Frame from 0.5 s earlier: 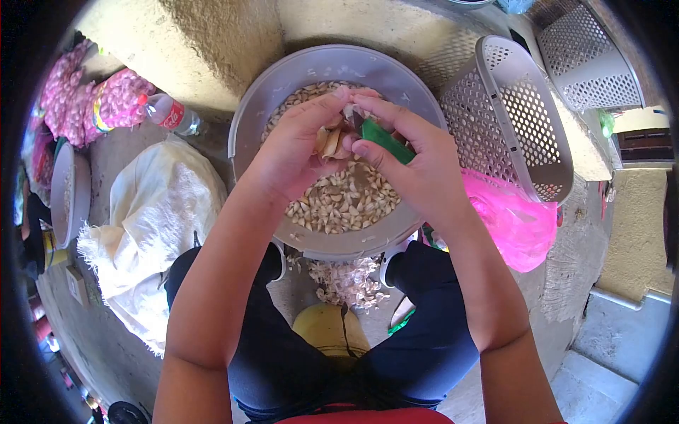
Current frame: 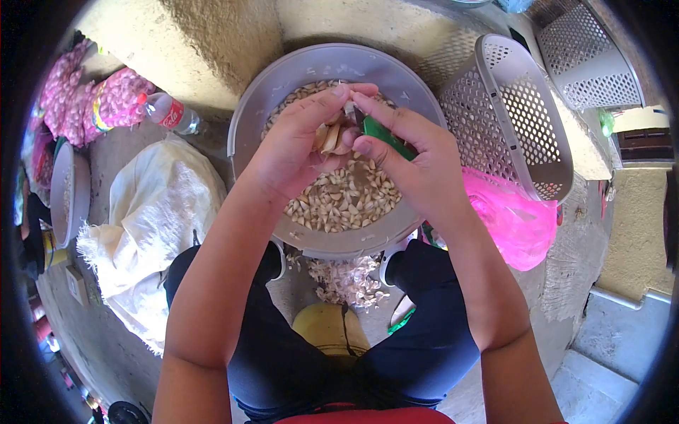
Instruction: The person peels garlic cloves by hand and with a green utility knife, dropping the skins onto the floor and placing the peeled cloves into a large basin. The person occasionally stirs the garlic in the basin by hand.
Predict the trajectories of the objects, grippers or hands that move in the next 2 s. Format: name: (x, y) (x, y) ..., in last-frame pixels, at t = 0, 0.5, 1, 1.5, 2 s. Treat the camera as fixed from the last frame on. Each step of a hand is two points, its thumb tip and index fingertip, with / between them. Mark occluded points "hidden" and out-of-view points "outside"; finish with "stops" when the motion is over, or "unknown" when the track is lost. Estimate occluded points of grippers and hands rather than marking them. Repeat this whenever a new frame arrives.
green utility knife: (386, 138) (380, 125) (409, 154) (439, 149) hidden
single garlic clove: (350, 108) (351, 110) (359, 116) (365, 132) (332, 95)
handful of unpeeled garlic cloves: (330, 138) (329, 138) (328, 147) (327, 159) (304, 131)
piece of garlic skin: hidden hidden (372, 93) (413, 76) hidden
left hand: (340, 82)/(370, 93) (340, 84)/(371, 96) (354, 105)/(369, 122) (362, 129)/(380, 126) (328, 93)/(343, 90)
right hand: (362, 147)/(360, 101) (366, 136)/(361, 99) (385, 116)/(381, 95) (427, 97)/(416, 86) (354, 300)/(356, 292)

